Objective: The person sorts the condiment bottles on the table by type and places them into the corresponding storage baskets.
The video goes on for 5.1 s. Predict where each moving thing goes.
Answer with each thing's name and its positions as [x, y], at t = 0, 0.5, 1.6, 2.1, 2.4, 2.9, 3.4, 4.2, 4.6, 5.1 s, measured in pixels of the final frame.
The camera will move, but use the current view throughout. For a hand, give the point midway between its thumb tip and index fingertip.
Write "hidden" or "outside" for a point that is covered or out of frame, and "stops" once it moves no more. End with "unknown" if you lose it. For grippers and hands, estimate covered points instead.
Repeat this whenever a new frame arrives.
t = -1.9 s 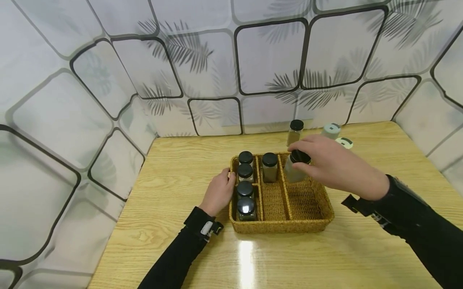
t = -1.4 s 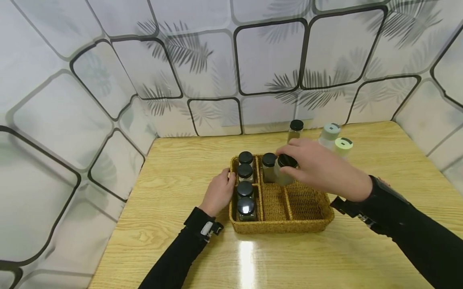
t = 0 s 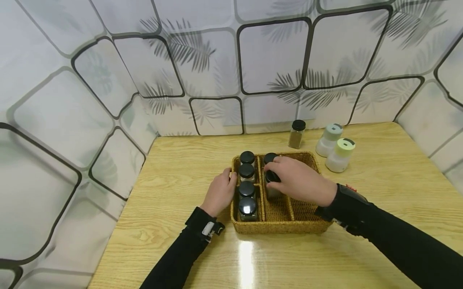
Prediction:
right hand: [266, 180] [266, 181] [267, 181] [269, 172] [273, 163] [284, 142] [292, 130] stops

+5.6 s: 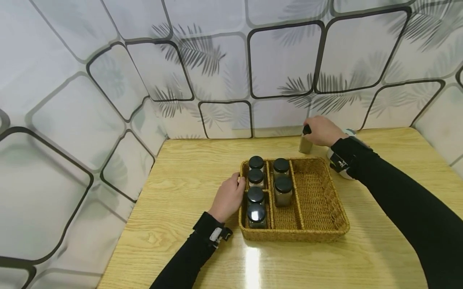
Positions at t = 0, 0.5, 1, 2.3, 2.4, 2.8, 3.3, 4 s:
glass spice jar with black lid: [306, 140] [311, 137] [311, 137] [316, 155] [315, 159] [312, 172] [307, 188] [291, 201]
right hand: [304, 130] [307, 128] [308, 127] [311, 145] [310, 149] [309, 165] [303, 179] [288, 194]

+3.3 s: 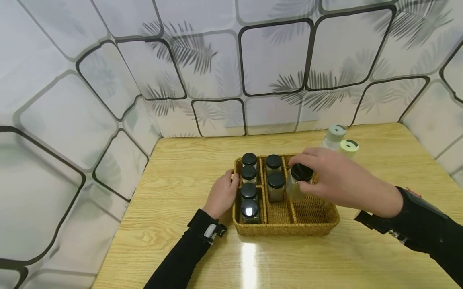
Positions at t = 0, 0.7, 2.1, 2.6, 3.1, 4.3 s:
glass spice jar with black lid: [297, 182] [283, 195] [278, 208] stops
right hand: [294, 174] [279, 189] [273, 206] [273, 205] [274, 203] [277, 197]

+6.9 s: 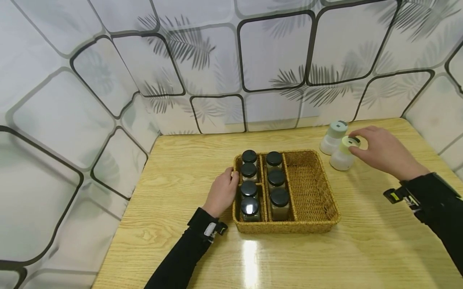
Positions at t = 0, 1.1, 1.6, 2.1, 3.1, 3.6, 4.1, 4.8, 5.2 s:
white shaker with yellow lid: [344, 153] [344, 154] [344, 153] [346, 155] [343, 153] [337, 149] [328, 152] [312, 158] [306, 164]
right hand: [348, 142] [345, 144] [345, 144] [347, 145] [343, 143] [337, 140] [328, 143] [310, 149] [305, 155]

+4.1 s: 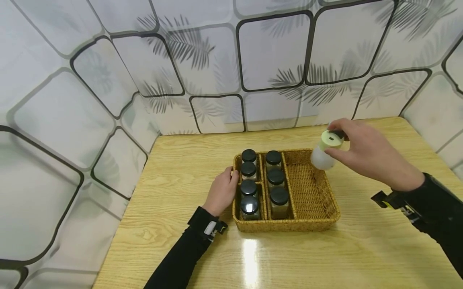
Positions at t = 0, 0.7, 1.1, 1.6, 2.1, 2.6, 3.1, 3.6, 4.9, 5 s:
white shaker with yellow lid: [326, 150] [311, 156] [305, 163] [304, 167] stops
right hand: [326, 142] [309, 148] [304, 154] [302, 160] [301, 162] [301, 160] [302, 160] [309, 151] [334, 132] [334, 131]

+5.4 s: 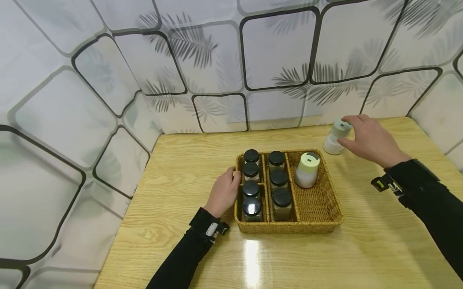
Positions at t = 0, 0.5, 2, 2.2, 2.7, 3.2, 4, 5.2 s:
white shaker with gray-green lid: [337, 137] [336, 137] [336, 138] [336, 139] [339, 141] [343, 143] [349, 145] [347, 155]
right hand: [339, 130] [336, 127] [336, 127] [336, 128] [339, 131] [341, 132] [346, 133] [347, 144]

